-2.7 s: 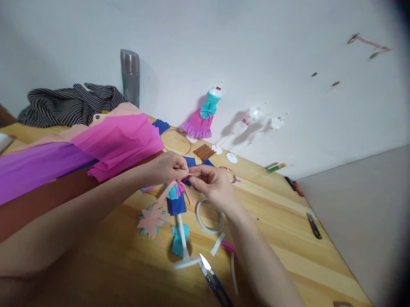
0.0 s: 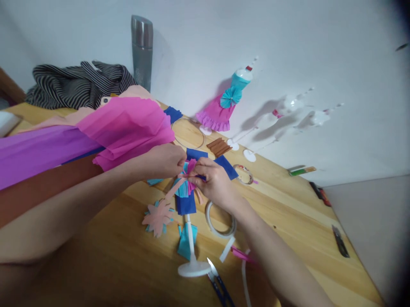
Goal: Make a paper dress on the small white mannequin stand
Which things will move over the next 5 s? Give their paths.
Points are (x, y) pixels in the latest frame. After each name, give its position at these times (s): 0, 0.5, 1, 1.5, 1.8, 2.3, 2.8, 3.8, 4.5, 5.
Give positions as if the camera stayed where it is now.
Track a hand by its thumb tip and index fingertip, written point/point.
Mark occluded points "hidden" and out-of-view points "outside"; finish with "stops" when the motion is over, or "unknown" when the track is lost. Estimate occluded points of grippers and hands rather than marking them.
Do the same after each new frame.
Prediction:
left hand: (178, 166)/(175, 172) (178, 165)/(175, 171) (177, 175)/(172, 180) (176, 176)/(171, 184) (174, 172)/(168, 181) (177, 170)/(169, 178) (180, 171)/(171, 179) (164, 178)/(159, 186) (172, 174)/(172, 183) (173, 177)/(172, 184)

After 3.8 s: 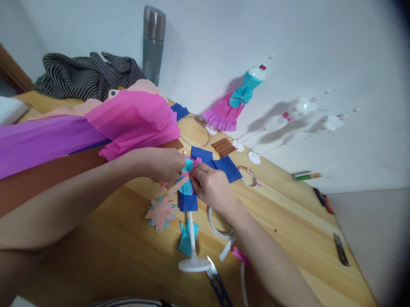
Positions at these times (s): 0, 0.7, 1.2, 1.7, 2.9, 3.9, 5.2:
left hand: (169, 174)/(164, 182) (177, 171)/(176, 179) (177, 174)/(176, 180) (179, 176)/(179, 182) (173, 178)/(178, 181) (177, 174)/(174, 185) (174, 176)/(177, 184)
right hand: (193, 175)/(192, 180) (193, 177)/(191, 180) (193, 176)/(191, 179) (194, 179)/(192, 181) (199, 173)/(194, 176) (211, 188)/(206, 194) (208, 171)/(203, 176)

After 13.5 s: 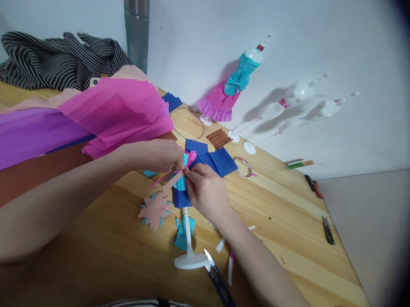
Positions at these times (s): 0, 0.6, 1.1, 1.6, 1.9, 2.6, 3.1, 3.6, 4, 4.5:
peach paper ribbon: (180, 174) (180, 174) (181, 173) (180, 173) (180, 173) (181, 172) (179, 171) (175, 175) (175, 174) (170, 182)
left hand: (170, 163)/(174, 176) (168, 162)/(170, 172) (170, 161)/(173, 172) (173, 160)/(182, 172) (173, 160)/(184, 168) (171, 163)/(180, 173) (174, 165)/(177, 175) (171, 163)/(176, 174) (168, 159)/(179, 166) (172, 160)/(173, 166)
right hand: (187, 177)/(183, 176) (188, 180)/(184, 174) (194, 182)/(187, 170) (189, 178)/(183, 171) (189, 178)/(184, 171) (192, 184)/(184, 171) (193, 192)/(185, 184) (183, 185)/(176, 175) (183, 188)/(175, 178) (186, 212)/(176, 209)

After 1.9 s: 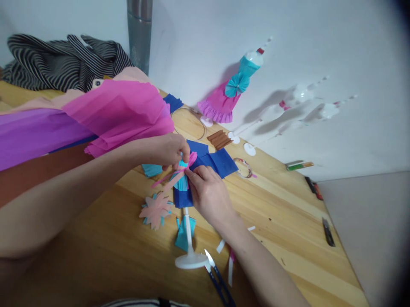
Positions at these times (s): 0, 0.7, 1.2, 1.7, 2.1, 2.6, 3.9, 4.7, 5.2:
white mannequin stand with paper dress: (184, 198) (183, 198) (181, 198) (181, 199) (181, 199) (181, 200) (181, 217) (182, 207) (181, 207)
peach paper ribbon: (181, 173) (182, 172) (180, 172) (176, 176) (176, 175) (169, 185) stops
peach and teal paper flower: (156, 210) (156, 210) (156, 210) (156, 210) (156, 210) (156, 210) (180, 203) (197, 185) (215, 170)
left hand: (174, 161)/(185, 168) (172, 164)/(181, 174) (176, 165)/(178, 175) (173, 164)/(177, 175) (169, 159)/(180, 166) (173, 160)/(175, 166) (213, 153)/(194, 173) (195, 194)/(190, 186) (196, 151)/(191, 156)
right hand: (190, 179)/(185, 172) (193, 184)/(185, 172) (194, 193)/(186, 184) (184, 185)/(177, 176) (184, 188)/(176, 178) (187, 212)/(177, 209) (191, 206)/(191, 204) (193, 187)/(199, 191) (216, 178)/(214, 180)

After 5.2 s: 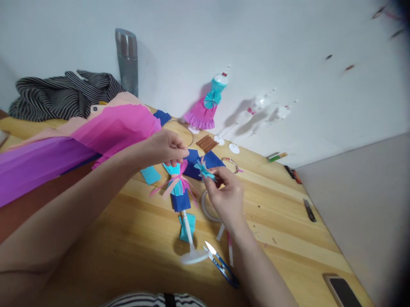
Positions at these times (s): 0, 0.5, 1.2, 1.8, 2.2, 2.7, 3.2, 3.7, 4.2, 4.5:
peach and teal paper flower: (204, 170) (175, 177) (181, 177) (186, 178) (198, 165) (185, 178) (184, 185) (179, 181) (183, 180) (195, 171)
left hand: (186, 156)/(184, 160) (182, 157)/(178, 164) (178, 160)/(173, 163) (184, 177)/(184, 176) (192, 171)/(183, 177) (181, 179)/(176, 183) (172, 169)/(168, 173) (170, 169)/(169, 172) unknown
right hand: (206, 176)/(204, 177) (183, 180)/(177, 177) unknown

